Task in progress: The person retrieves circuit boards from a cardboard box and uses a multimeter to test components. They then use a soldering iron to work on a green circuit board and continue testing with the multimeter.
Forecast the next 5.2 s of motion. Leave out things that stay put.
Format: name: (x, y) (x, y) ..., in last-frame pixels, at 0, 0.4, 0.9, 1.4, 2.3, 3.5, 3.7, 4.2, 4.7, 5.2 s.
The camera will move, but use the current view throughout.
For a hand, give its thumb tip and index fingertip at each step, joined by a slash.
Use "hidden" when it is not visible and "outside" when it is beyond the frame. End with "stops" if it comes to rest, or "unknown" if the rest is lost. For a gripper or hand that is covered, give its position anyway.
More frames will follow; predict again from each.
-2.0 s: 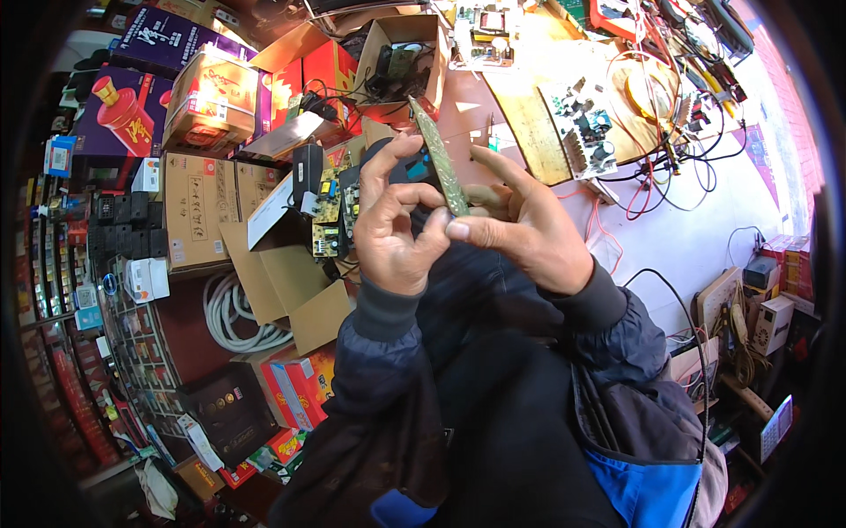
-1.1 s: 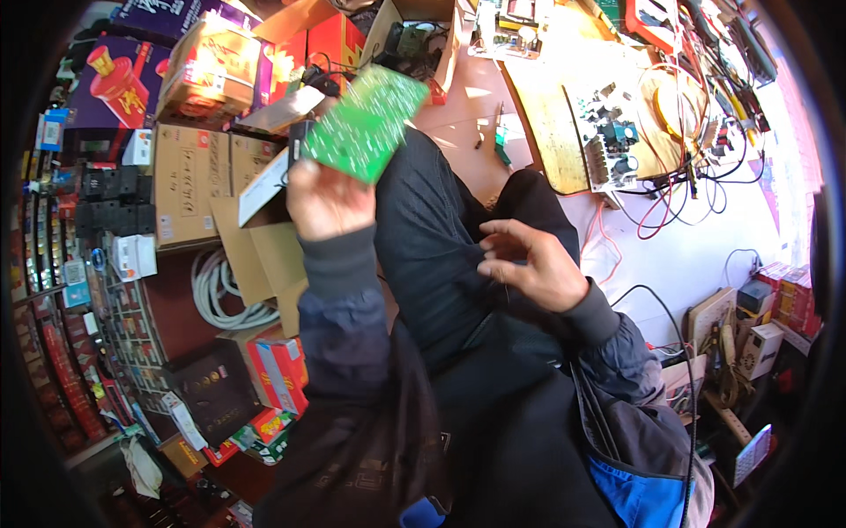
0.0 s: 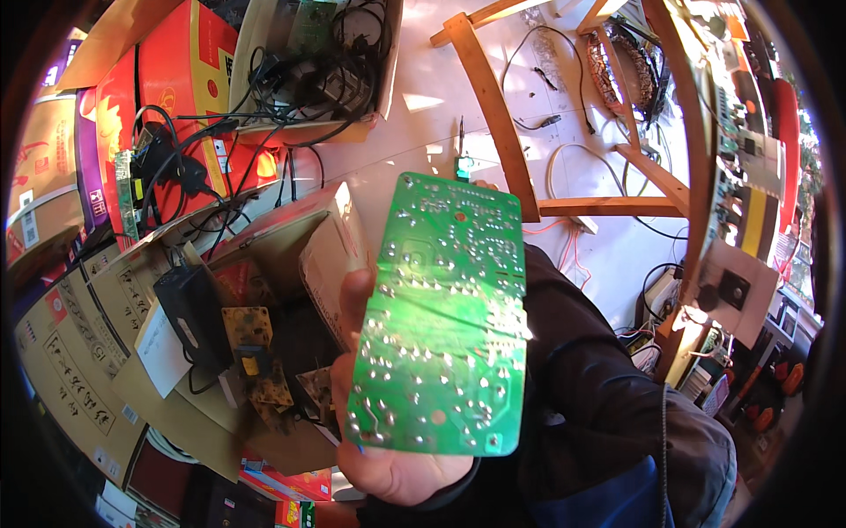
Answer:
green circuit board: (443, 314) (453, 335) (466, 488) (597, 519) (678, 433) (683, 444) (669, 463) (666, 461) (671, 462) (671, 465)
green-handled soldering iron: (463, 166) (466, 147) (541, 310) (659, 465) (735, 409) (690, 458) (684, 481) (678, 493) (678, 486) (677, 486)
left hand: (344, 454)/(357, 326) (379, 424)/(382, 314) (424, 524)/(401, 485) outside (644, 467)/(654, 456) (651, 469)/(659, 470) (627, 501)/(639, 495) (622, 496)/(633, 492) (632, 499)/(645, 484) (637, 502)/(643, 486)
right hand: (461, 200)/(477, 187) (457, 196)/(469, 194) (516, 311)/(532, 298) (614, 443)/(626, 430) (707, 391)/(723, 367) (667, 428)/(660, 412) (658, 449)/(653, 434) (652, 460)/(647, 445) (654, 453)/(647, 438) (652, 452)/(645, 439)

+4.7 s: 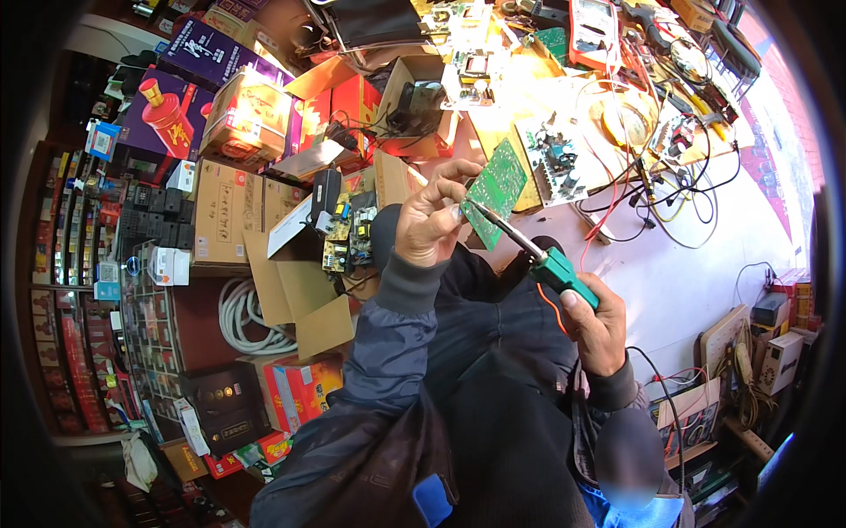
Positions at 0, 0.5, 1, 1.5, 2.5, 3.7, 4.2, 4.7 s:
left hand: (455, 214)/(468, 206) (455, 212)/(466, 206) (464, 213)/(471, 206) (457, 213)/(466, 208) (455, 205)/(458, 202) (463, 198)/(462, 191) (465, 196)/(464, 187) (466, 191)/(467, 186)
right hand: (564, 295)/(558, 283) (563, 296)/(556, 283) (567, 295)/(560, 281) (566, 296)/(559, 285) (566, 297)/(560, 284) (570, 280)/(561, 273) (568, 278)/(559, 271) unknown

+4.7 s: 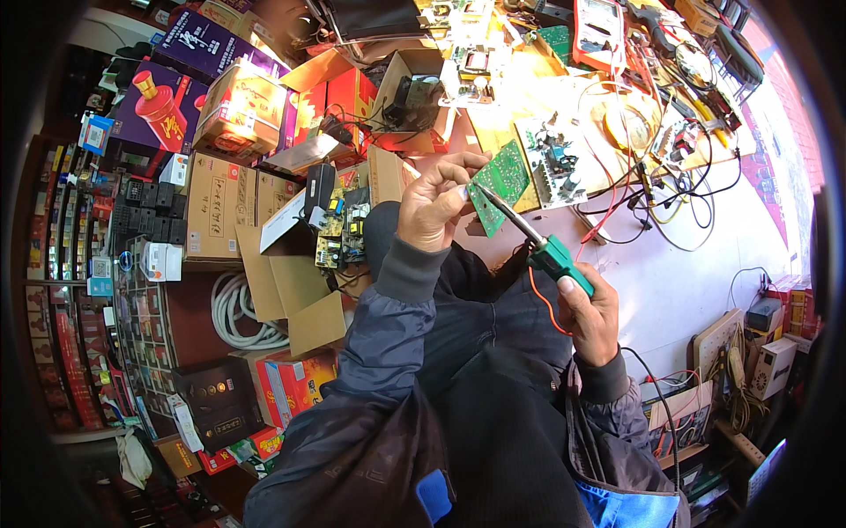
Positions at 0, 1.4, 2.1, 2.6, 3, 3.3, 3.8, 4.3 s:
green-handled soldering iron: hidden (545, 253) (544, 253) (546, 252) (555, 246) (552, 241) (565, 230) (546, 178)
left hand: (463, 192)/(465, 187) (461, 190)/(463, 185) (460, 189)/(462, 186) (458, 188)/(462, 186) (457, 185)/(462, 185) (457, 178)/(462, 176) (437, 174)/(446, 167) (464, 197)/(468, 186)

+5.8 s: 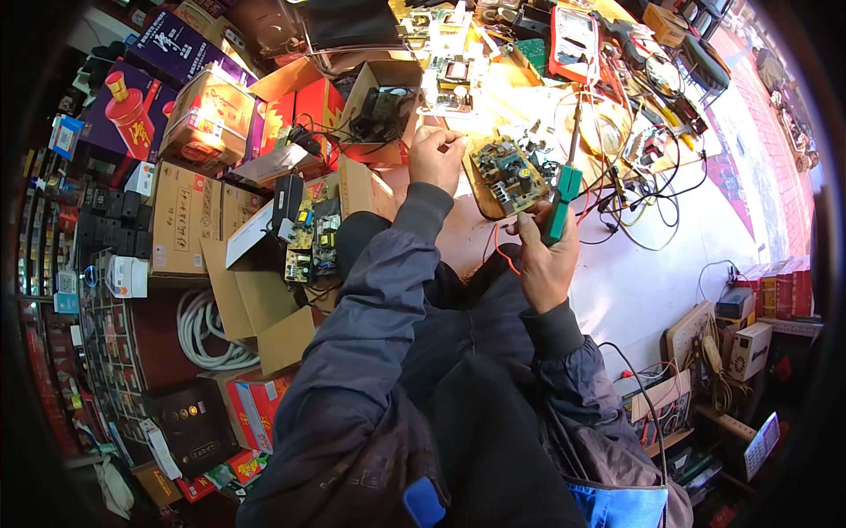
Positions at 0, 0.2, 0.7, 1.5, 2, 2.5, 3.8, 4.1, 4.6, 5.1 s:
green circuit board: (509, 176) (508, 175) (509, 175) (487, 216) (283, 292) (288, 308) hidden hidden hidden hidden
green-handled soldering iron: (568, 182) (566, 182) (565, 183) (566, 237) (563, 240) (545, 249) hidden hidden (793, 303) (647, 297)
left hand: (465, 142)/(459, 141) (462, 147)/(461, 142) (469, 159)/(462, 167) (461, 225)/(479, 209) (284, 307)/(285, 297) (285, 310)/(290, 309) (305, 256)/(312, 243) (324, 260)/(333, 247) (380, 234)/(388, 226) (314, 226)/(316, 226)
right hand: (523, 214)/(534, 208) (521, 215)/(531, 209) (521, 215)/(532, 210) (518, 277)/(526, 260) (525, 277)/(532, 276) (518, 271)/(522, 271) unknown

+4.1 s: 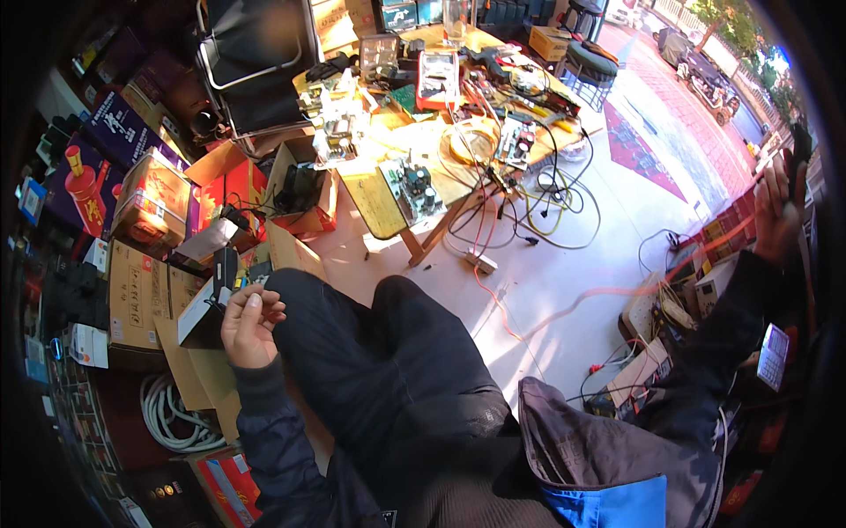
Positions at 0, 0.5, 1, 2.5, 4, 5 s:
green-handled soldering iron: (798, 145) (705, 165) (588, 275) hidden (488, 264) (488, 264)
multimeter probe with red lead: hidden hidden hidden hidden (478, 68) (512, 89)
left hand: (250, 298)/(256, 287) (293, 270)/(300, 263) (246, 286)/(249, 287) (231, 283)/(235, 291) (324, 170)/(319, 185) (363, 226)/(361, 233)
right hand: (795, 168)/(779, 148) (714, 228)/(694, 198) (574, 287)/(572, 293) (492, 289)/(492, 282) (481, 82)/(483, 84) (523, 94)/(524, 85)

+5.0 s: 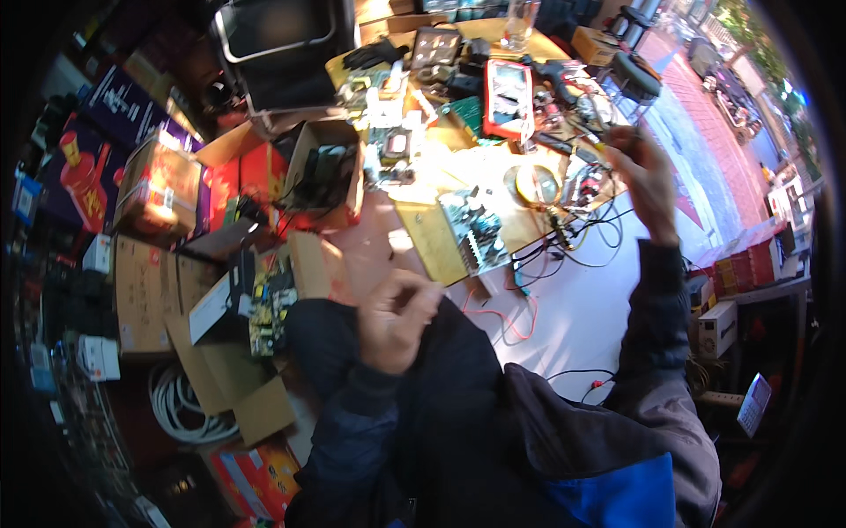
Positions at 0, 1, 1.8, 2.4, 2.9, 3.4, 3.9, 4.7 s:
multimeter probe with red lead: (598, 143) (385, 269) (386, 253) (378, 248) (381, 249) (393, 268) (377, 262) (378, 262)
multimeter probe with black lead: (608, 132) (511, 282) (468, 276) (440, 300) (452, 295) (467, 306) (459, 293) (444, 279)
left hand: (435, 290)/(432, 296) (393, 271)/(395, 253) (390, 256)/(393, 244) (373, 250)/(381, 241) (374, 251)/(381, 242) (384, 269)/(394, 262) (372, 264)/(380, 254) (372, 265)/(379, 256)
right hand: (609, 153)/(610, 141) (498, 306)/(508, 255) (464, 289)/(451, 254) (437, 302)/(443, 277) (423, 298)/(430, 282) (441, 307)/(441, 286) (441, 286)/(445, 267) (436, 280)/(433, 258)

